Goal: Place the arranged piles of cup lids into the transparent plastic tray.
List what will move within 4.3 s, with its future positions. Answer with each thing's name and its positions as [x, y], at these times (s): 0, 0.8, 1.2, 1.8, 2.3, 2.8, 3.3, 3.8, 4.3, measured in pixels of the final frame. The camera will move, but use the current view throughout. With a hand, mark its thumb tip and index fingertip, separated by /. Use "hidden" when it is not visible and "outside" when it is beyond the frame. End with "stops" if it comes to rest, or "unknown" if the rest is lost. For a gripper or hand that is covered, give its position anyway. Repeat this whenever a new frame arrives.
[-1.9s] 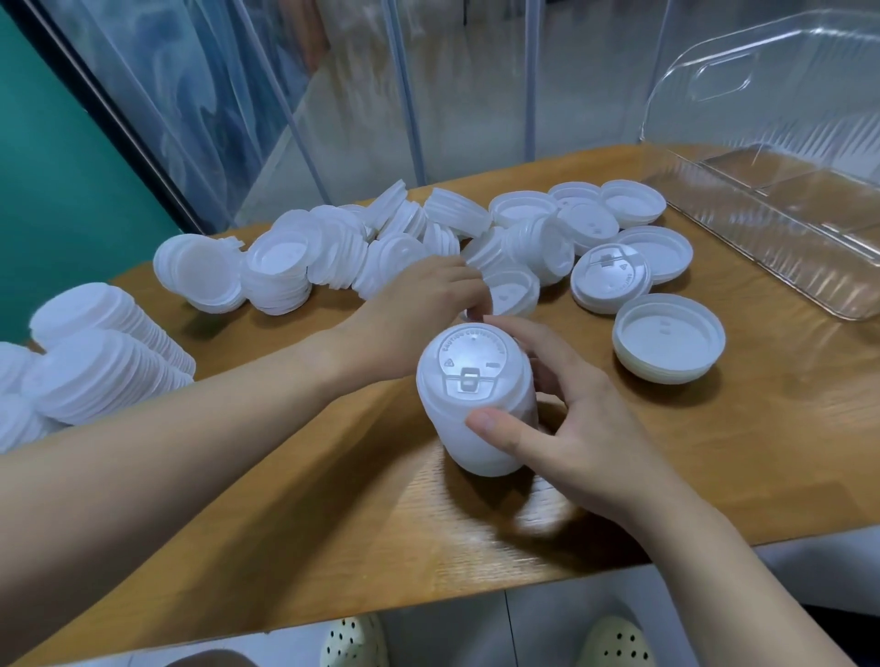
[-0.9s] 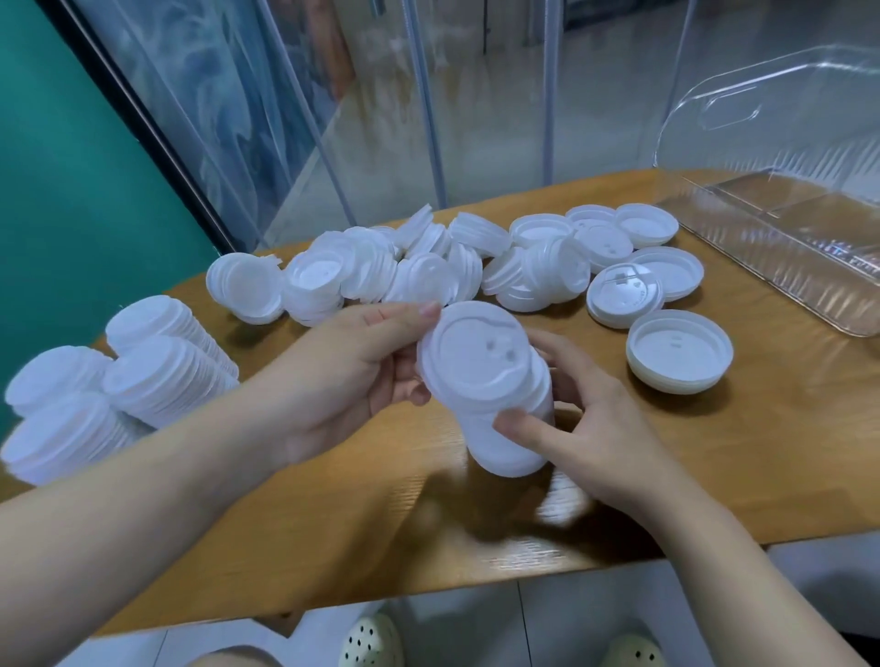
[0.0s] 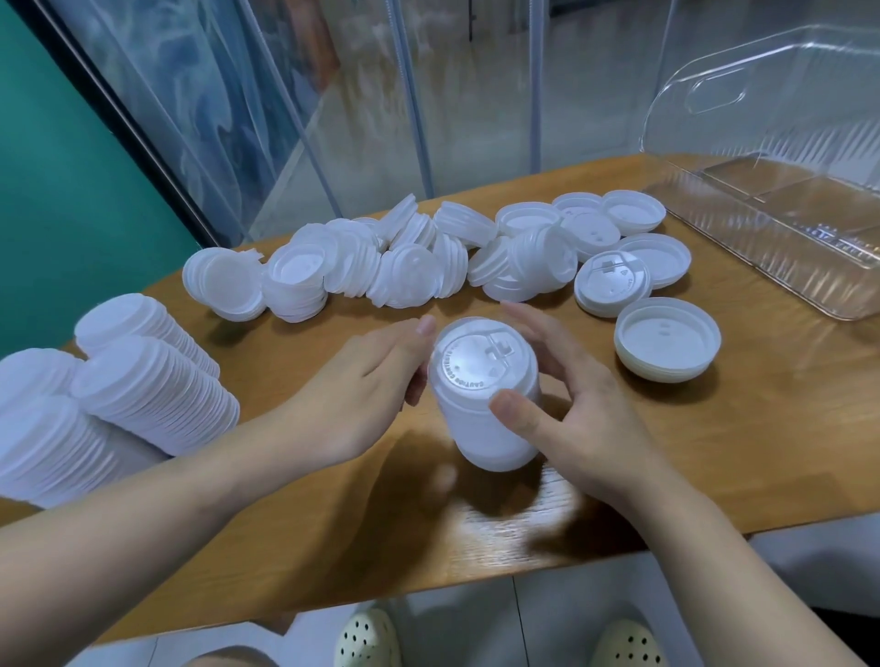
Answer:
white plastic cup lid: hidden [478, 319] [434, 272] [460, 342] [479, 357] [481, 361] [481, 361] [481, 361] hidden
white plastic cup lid: [411, 275] [411, 275] [411, 275] [411, 275] [411, 275] [411, 275] [419, 271] [447, 290] [473, 355]
left hand: [434, 318]/[415, 389] [470, 378]/[481, 364] [407, 266]/[407, 281] [406, 319]/[421, 351] [429, 341]/[418, 389] [420, 332]/[406, 342] [416, 298]/[415, 263] [471, 315]/[453, 245] [507, 400]/[488, 308]
right hand: [491, 403]/[498, 307] [487, 420]/[484, 324] [492, 421]/[502, 309] [473, 430]/[485, 326] [483, 422]/[494, 303] [486, 408]/[488, 318] [489, 407]/[487, 319] [486, 416]/[487, 319] [476, 412]/[489, 312]

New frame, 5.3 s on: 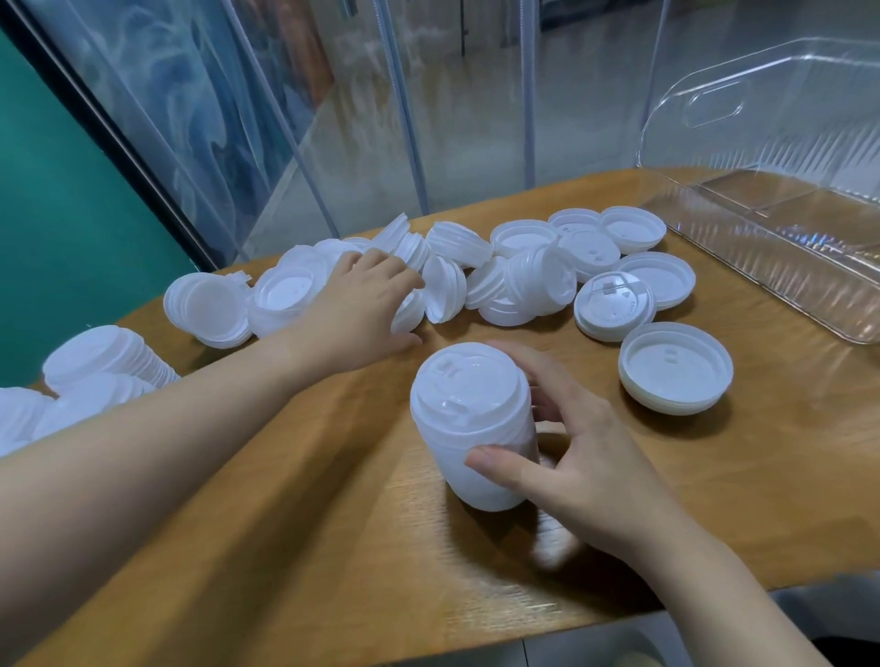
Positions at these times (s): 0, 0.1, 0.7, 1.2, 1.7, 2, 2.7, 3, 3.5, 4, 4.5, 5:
tall stack of white cup lids: [476, 428] [476, 428] [476, 428] [476, 428] [476, 428] [474, 426] [207, 478] [133, 503] [109, 501] stops
white plastic cup lid: [406, 309] [405, 309] [392, 262] [423, 387] [470, 379] [463, 378] hidden hidden hidden hidden hidden hidden
white plastic cup lid: hidden hidden hidden hidden hidden hidden hidden hidden hidden [384, 311] [392, 336] [405, 366]
left hand: [422, 338]/[417, 287] [422, 325]/[415, 291] [378, 275]/[380, 257] [397, 335]/[430, 331] [451, 342]/[442, 372] [432, 333]/[438, 364] [214, 559]/[177, 484] [139, 568]/[104, 527] [190, 607]/[181, 620] [398, 331]/[384, 303] [397, 393]/[389, 365] [441, 395]/[393, 331]
right hand: [463, 465]/[475, 357] [466, 464]/[475, 356] [468, 470]/[475, 351] [460, 469]/[468, 356] [462, 474]/[477, 347] [461, 485]/[472, 364] [175, 531]/[201, 422] [89, 564]/[129, 457] [163, 550]/[223, 417] [428, 403]/[443, 371] [445, 403]/[451, 377] [461, 400]/[462, 371]

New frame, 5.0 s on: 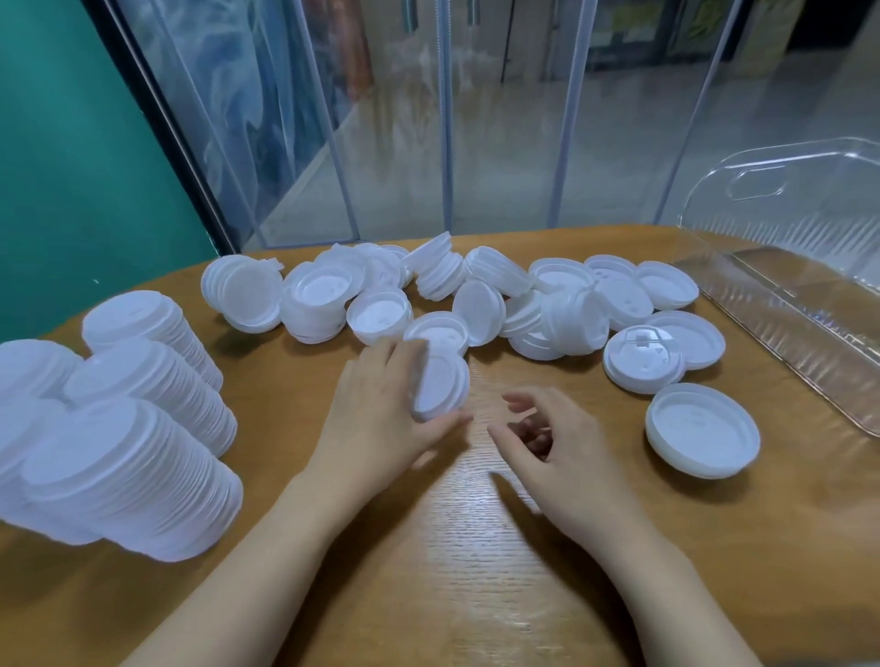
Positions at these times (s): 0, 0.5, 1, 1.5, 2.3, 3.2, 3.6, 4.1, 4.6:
white plastic cup lid: [435, 382] [472, 458] [472, 458] [472, 458] hidden hidden hidden hidden hidden
white plastic cup lid: [437, 333] [437, 333] [436, 343] [410, 375] [463, 445] [464, 453] hidden hidden hidden
white plastic cup lid: hidden hidden hidden [406, 392] [406, 392] [429, 393] [451, 422] [463, 444] [470, 447]
left hand: [470, 419]/[430, 347] [428, 382]/[435, 336] [426, 369]/[428, 378] [406, 392]/[402, 398] [442, 438]/[439, 429] [405, 390]/[416, 388] [408, 414]/[417, 408] [442, 432]/[438, 433] [395, 366]/[397, 327]
right hand: [492, 427]/[496, 399] [484, 493]/[485, 397] [461, 486]/[472, 415] [456, 494]/[473, 412] [449, 502]/[469, 412] [451, 495]/[470, 420] [451, 496]/[470, 420] [452, 503]/[476, 414] [450, 495]/[468, 418]

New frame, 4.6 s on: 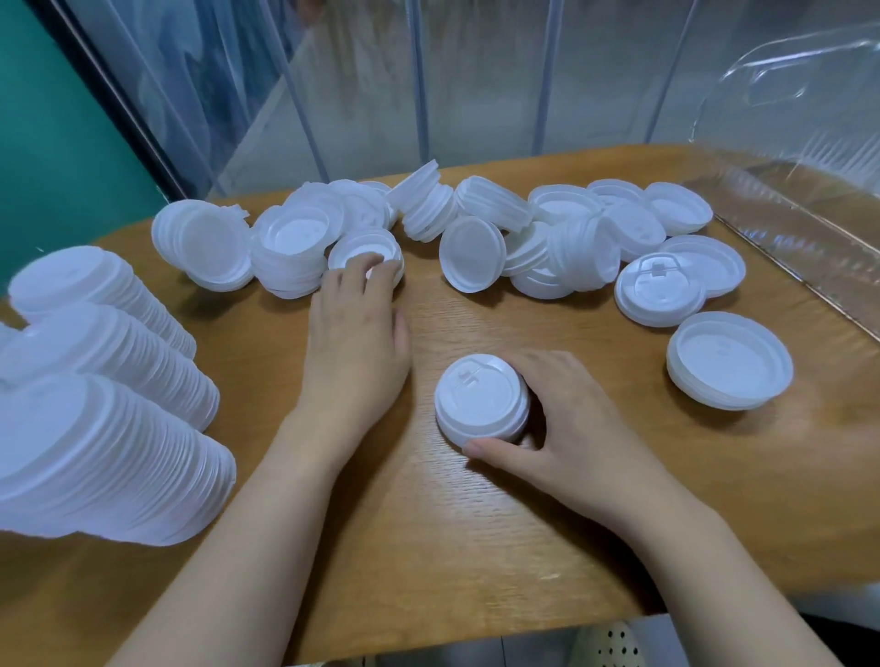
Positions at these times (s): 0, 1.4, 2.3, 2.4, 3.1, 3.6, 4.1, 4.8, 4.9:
short stack of white cup lids: [366, 259] [375, 356] [374, 356] [374, 356] [374, 356] [374, 356] [374, 356] [386, 346] [385, 345]
white plastic cup lid: hidden hidden [480, 366] [478, 372] [492, 390] stops
left hand: [391, 316]/[389, 273] [402, 373]/[404, 386] [441, 358]/[442, 342] [435, 361]/[441, 348] [449, 375]/[455, 379] [453, 363]/[459, 395] [453, 362]/[456, 392] [395, 374]/[395, 381] [391, 380]/[392, 383]

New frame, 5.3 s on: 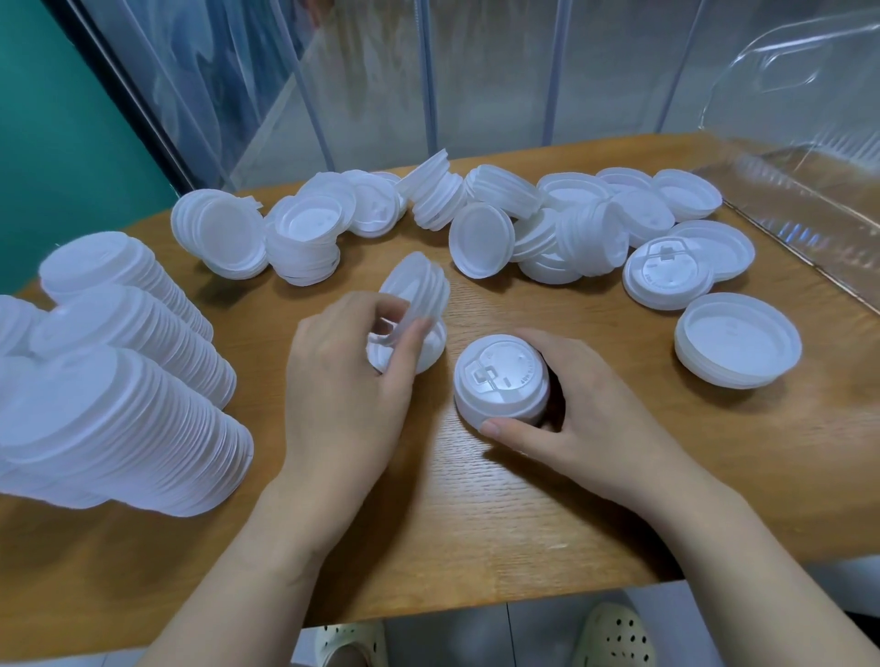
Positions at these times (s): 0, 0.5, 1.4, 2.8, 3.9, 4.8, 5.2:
short stack of white cup lids: [407, 345] [407, 345] [407, 345] [412, 324] [417, 333] stops
white plastic cup lid: [413, 296] [412, 316] [501, 361] [503, 371] hidden hidden hidden
left hand: [417, 321]/[404, 325] [429, 344]/[414, 343] [464, 332]/[454, 383] [413, 360]/[413, 358] [455, 349]/[460, 355] [473, 341]/[477, 369] [478, 343]/[470, 374]
right hand: [484, 432]/[496, 345] [486, 433]/[493, 348] [481, 441]/[525, 304] [486, 427]/[499, 340] [490, 438]/[498, 344] [495, 419]/[504, 352] [495, 417]/[499, 348]

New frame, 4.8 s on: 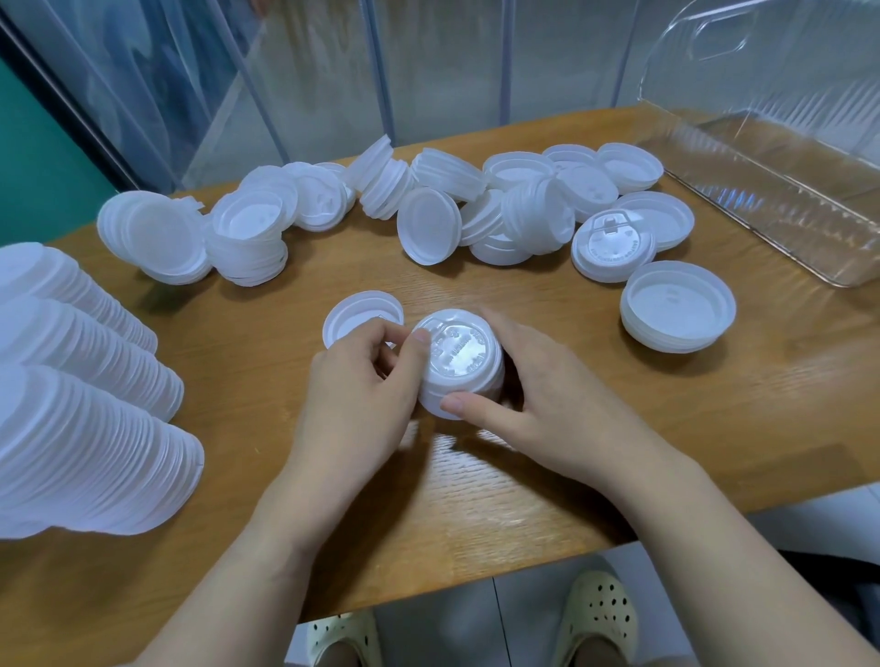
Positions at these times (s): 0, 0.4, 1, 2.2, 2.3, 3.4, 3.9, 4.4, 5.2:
short stack of white cup lids: [363, 323] [363, 323] [364, 322] [444, 342] [445, 343] [448, 345] [448, 345] hidden hidden
white plastic cup lid: [429, 226] [429, 226] [429, 226] [429, 226] [429, 226] [431, 222] [366, 233] [436, 335] [443, 343]
left hand: [418, 327]/[426, 355] [424, 329]/[420, 361] [375, 359]/[375, 353] [422, 321]/[408, 335] [424, 324]/[412, 335] [478, 231]/[419, 189] [412, 223]/[355, 199] [473, 372]/[416, 299] [477, 370]/[429, 314]
right hand: [444, 404]/[452, 336] [443, 401]/[447, 333] [441, 413]/[451, 319] [441, 409]/[447, 321] [442, 409]/[449, 317] [443, 400]/[451, 316] [442, 402]/[452, 322] [443, 394]/[447, 323] [440, 401]/[450, 308]

